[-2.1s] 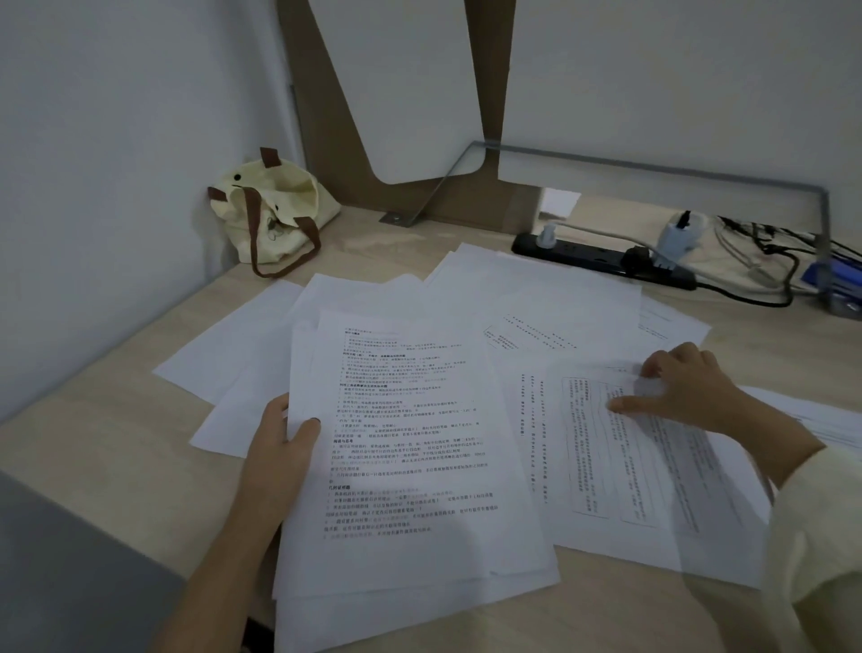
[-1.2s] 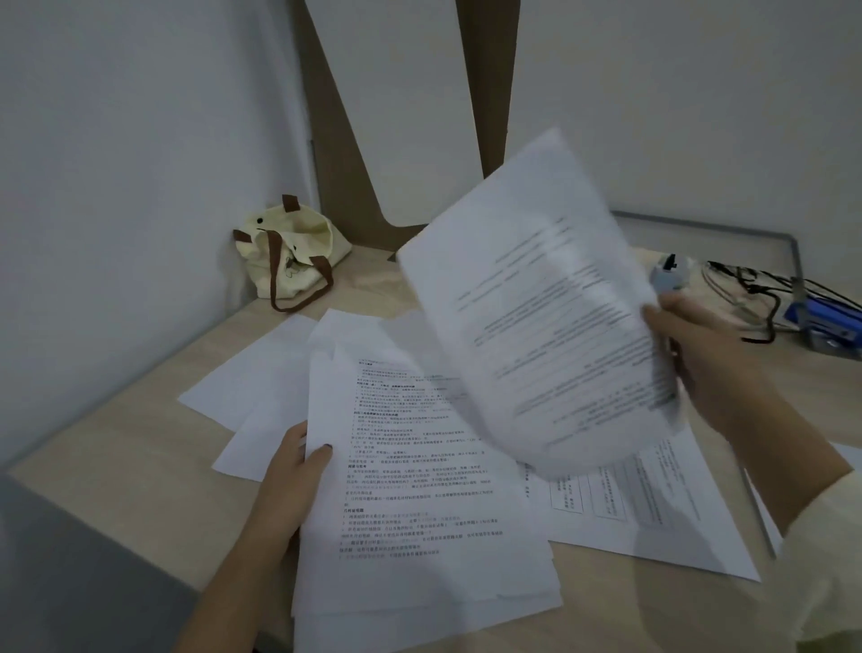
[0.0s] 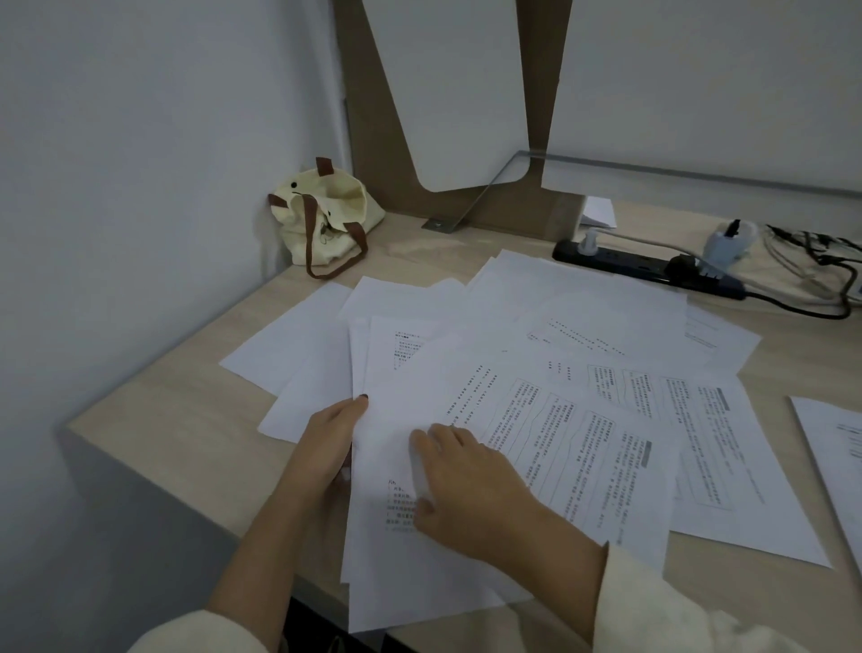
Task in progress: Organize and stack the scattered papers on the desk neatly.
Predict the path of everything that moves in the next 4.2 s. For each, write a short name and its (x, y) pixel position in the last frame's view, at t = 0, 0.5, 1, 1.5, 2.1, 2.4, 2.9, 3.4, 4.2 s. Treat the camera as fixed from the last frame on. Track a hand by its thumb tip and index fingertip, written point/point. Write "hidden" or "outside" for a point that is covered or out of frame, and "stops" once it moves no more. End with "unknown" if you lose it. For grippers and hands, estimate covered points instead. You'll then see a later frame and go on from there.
stack of printed papers: (411, 518) (424, 504) (462, 482) (455, 501) (461, 466) (462, 463) (461, 463) (466, 461) (457, 470)
sheet with boxed text: (539, 458) (540, 443) (521, 380) (515, 408) (461, 427) (463, 423) (462, 424) (463, 426) hidden
sheet with boxed text: (687, 438) (687, 438) (687, 438) (687, 438) (687, 438) (687, 434) (761, 392) (721, 315) (446, 416)
left hand: (368, 396)/(380, 415) (366, 398)/(381, 415) (362, 386)/(378, 414) (370, 388)/(387, 407) (381, 409)/(383, 398) (380, 409)/(379, 398) (380, 411)/(380, 397) (384, 415)/(389, 404) (404, 398)/(398, 383)
right hand: (417, 489)/(412, 433) (462, 467)/(437, 435) (602, 399)/(573, 405) (595, 425)/(570, 398) (680, 420)/(717, 388) (682, 438)/(769, 419) (817, 382)/(814, 380) (728, 380)/(714, 366) (491, 293)/(484, 283)

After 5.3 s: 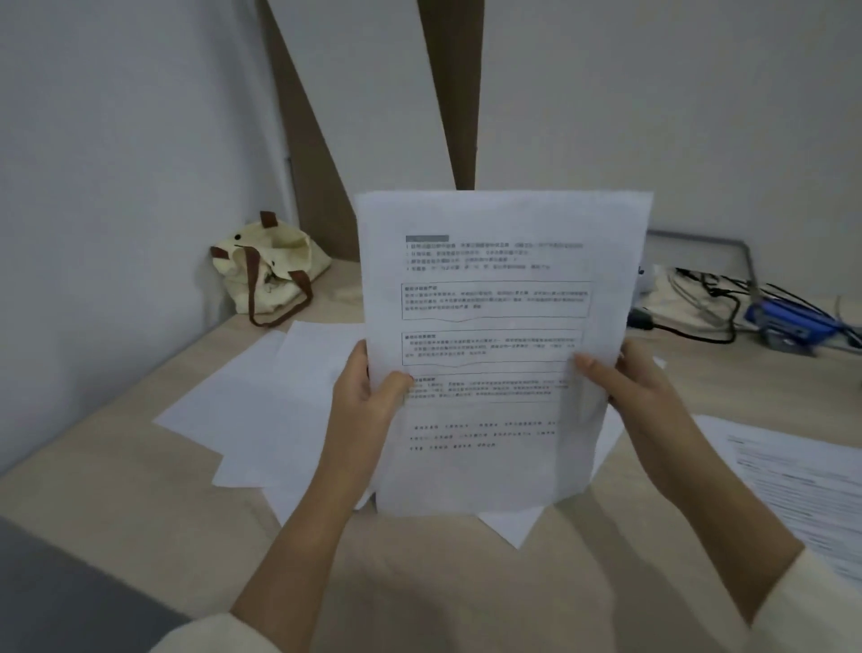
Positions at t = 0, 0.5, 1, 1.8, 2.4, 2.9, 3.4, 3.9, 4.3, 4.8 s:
stack of printed papers: (496, 353) (518, 363) (795, 522) (818, 576) (784, 543) (770, 509) stops
sheet with boxed text: (496, 353) (526, 367) (829, 529) (836, 577) (791, 545) (770, 509) stops
sheet with boxed text: (513, 427) (513, 427) (513, 427) (513, 427) (513, 427) (513, 427) (513, 427) (491, 397) (591, 351) (638, 352)
densely printed sheet: (303, 404) (303, 404) (303, 404) (303, 404) (303, 404) (303, 404) (303, 404) (337, 398) (407, 395) (410, 424)
left hand: (417, 371)/(417, 337) (432, 403)/(439, 373) (687, 468)/(686, 441) (744, 528)/(698, 456) outside/(726, 527) (663, 526)/(636, 458) (426, 457)/(376, 406) (396, 445)/(382, 422) (355, 362)/(375, 355) (315, 416)/(321, 406)
right hand: (574, 352)/(573, 324) (586, 412)/(568, 389) outside outside outside (800, 498)/(793, 459) (576, 437)/(593, 441) (531, 442)/(513, 436) (635, 400)/(631, 404) (686, 417)/(674, 384)

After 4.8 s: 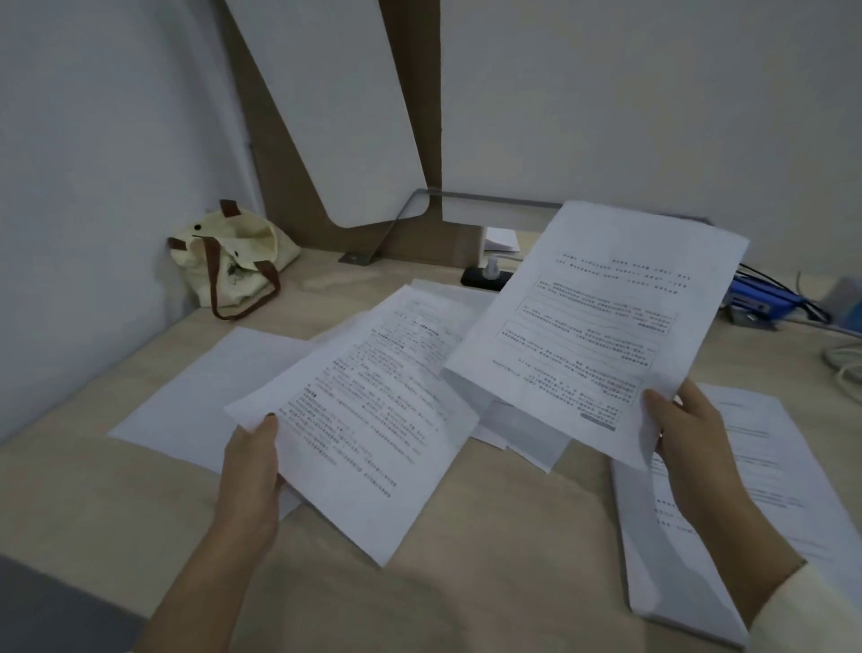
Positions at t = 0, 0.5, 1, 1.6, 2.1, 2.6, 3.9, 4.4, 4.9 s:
sheet with boxed text: (599, 330) (466, 405) (451, 455) (414, 495) (389, 407) (391, 399) (218, 431) (318, 394) (342, 463)
densely printed sheet: (370, 411) (334, 422) (304, 429) (369, 384) (414, 521) (423, 519) (295, 504) (394, 478) (396, 510)
densely printed sheet: (209, 397) (209, 397) (209, 397) (209, 397) (209, 397) (209, 397) (284, 415) (393, 270) (344, 394)
left hand: (276, 407)/(284, 397) (279, 425)/(296, 414) (250, 398)/(274, 388) (352, 447)/(331, 444) (313, 409)/(300, 414) (325, 436)/(331, 397) (145, 484)/(142, 455) (258, 444)/(252, 396) (304, 422)/(311, 416)
right hand: (645, 393)/(635, 360) (557, 456)/(529, 436) (492, 342)/(487, 344) (443, 375)/(438, 356) (482, 405)/(488, 376) (475, 410)/(482, 402) (371, 388)/(372, 388) (556, 258)/(547, 267) (477, 448)/(446, 444)

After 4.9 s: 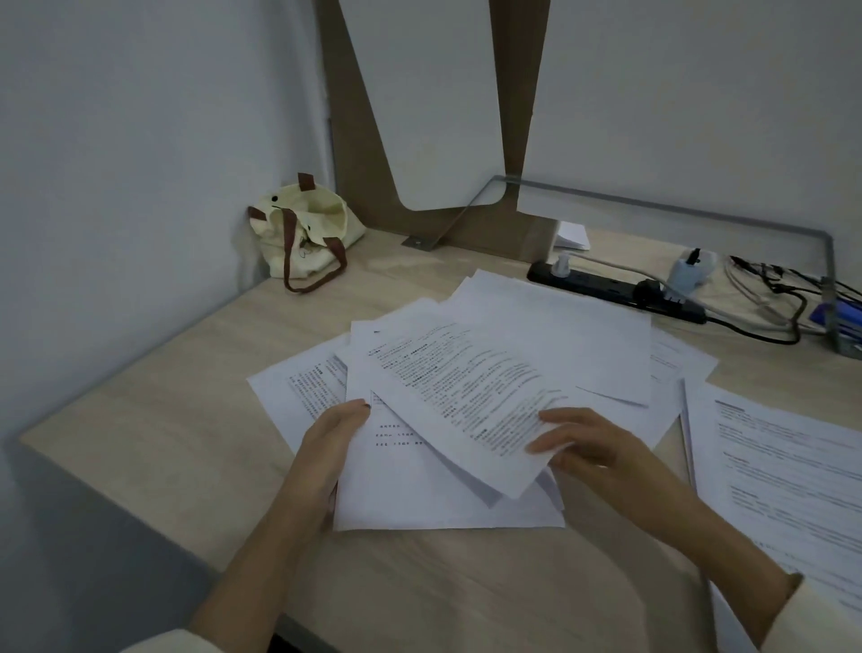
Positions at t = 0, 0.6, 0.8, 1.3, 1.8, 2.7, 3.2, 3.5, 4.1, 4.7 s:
densely printed sheet: (451, 505) (446, 511) (403, 503) hidden hidden hidden hidden hidden hidden hidden
densely printed sheet: (458, 390) (446, 390) (423, 404) (423, 430) (465, 402) (535, 411) (551, 429) (604, 440) hidden hidden
densely printed sheet: (307, 390) (307, 390) (307, 390) (307, 390) (307, 390) (371, 386) (411, 320) (495, 393) (512, 399) (431, 410)
left hand: (374, 406)/(379, 400) (372, 412)/(368, 404) (389, 403)/(385, 389) (370, 408)/(365, 392) (415, 394)/(407, 348) (338, 365)/(329, 364) (366, 346)/(371, 324) (443, 399)/(432, 385) (446, 386)/(413, 374) (365, 387)/(362, 370)
right hand: (550, 456)/(523, 449) (544, 435)/(560, 414) (517, 450)/(543, 415) (533, 459)/(529, 448) (533, 399)/(522, 396) (604, 416)/(600, 422) (605, 416)/(595, 420) (623, 376)/(615, 396) (574, 431)/(556, 403) (581, 394)/(604, 359)

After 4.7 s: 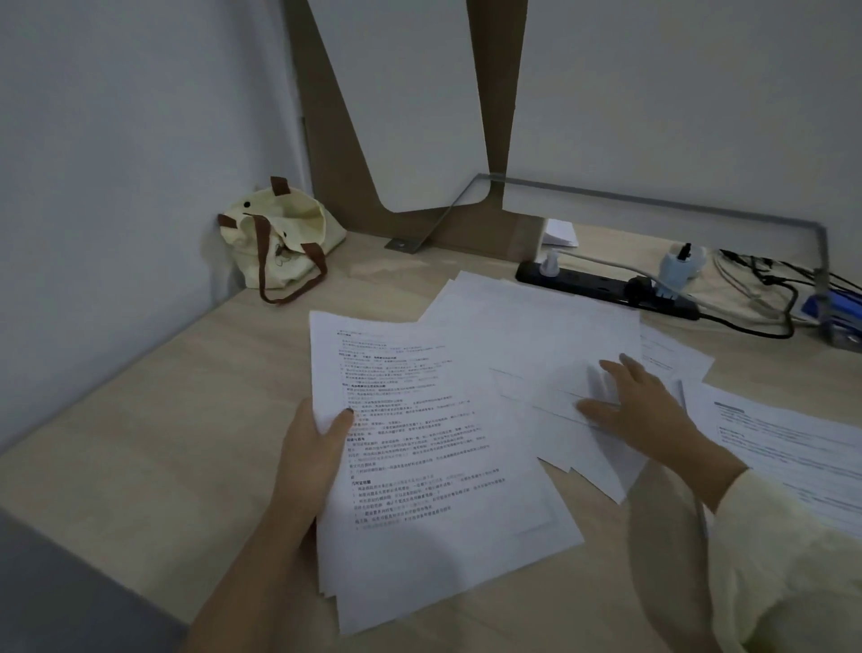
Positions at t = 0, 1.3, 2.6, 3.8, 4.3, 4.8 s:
densely printed sheet: (418, 438) (388, 441) hidden hidden hidden hidden
sheet with boxed text: (552, 397) (501, 381) (535, 337) (852, 572) (818, 515) (818, 515)
densely printed sheet: (545, 323) (545, 323) (545, 323) (545, 323) (545, 323) (543, 351)
left hand: (348, 407)/(345, 388) (341, 402)/(341, 392) (462, 374)/(457, 323) (750, 531)/(711, 459) (676, 451)/(653, 406) (593, 410)/(594, 396)
right hand: (577, 402)/(599, 363) (592, 429)/(584, 424) (641, 379)/(621, 360) outside outside (704, 447)/(687, 422)

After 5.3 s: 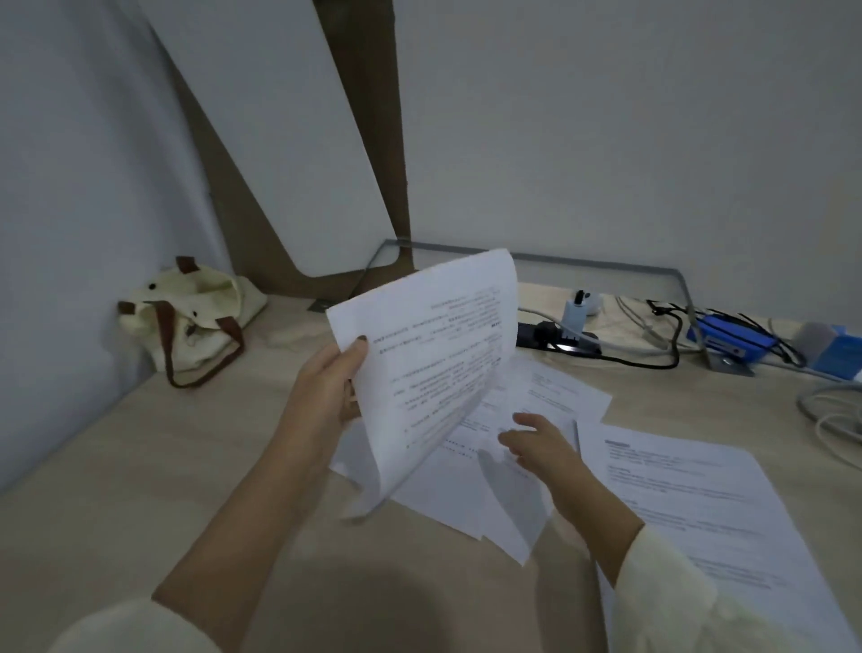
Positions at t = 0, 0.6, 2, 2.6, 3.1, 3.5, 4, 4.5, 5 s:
densely printed sheet: (431, 364) (318, 456) (412, 429) (363, 457) (363, 468) (396, 471) (405, 370) (465, 362) (466, 348)
pair of printed sheets: (485, 458) (484, 419) (496, 446) (463, 480) (461, 471) (451, 534) (510, 378) (486, 368) (474, 351)
left hand: (366, 337)/(381, 329) (214, 460)/(216, 441) (389, 461)/(388, 427) (333, 474)/(270, 455) (307, 479)/(302, 468) (344, 486)/(352, 457) (368, 400)/(361, 374) (380, 370)/(381, 346) (390, 391)/(390, 354)
right hand: (496, 435)/(509, 418) (465, 456)/(512, 436) (459, 527)/(471, 468) (482, 468)/(481, 456) (469, 496)/(456, 471) (456, 484)/(450, 461) (501, 422)/(489, 392) (521, 385)/(517, 361) (537, 387)/(526, 363)

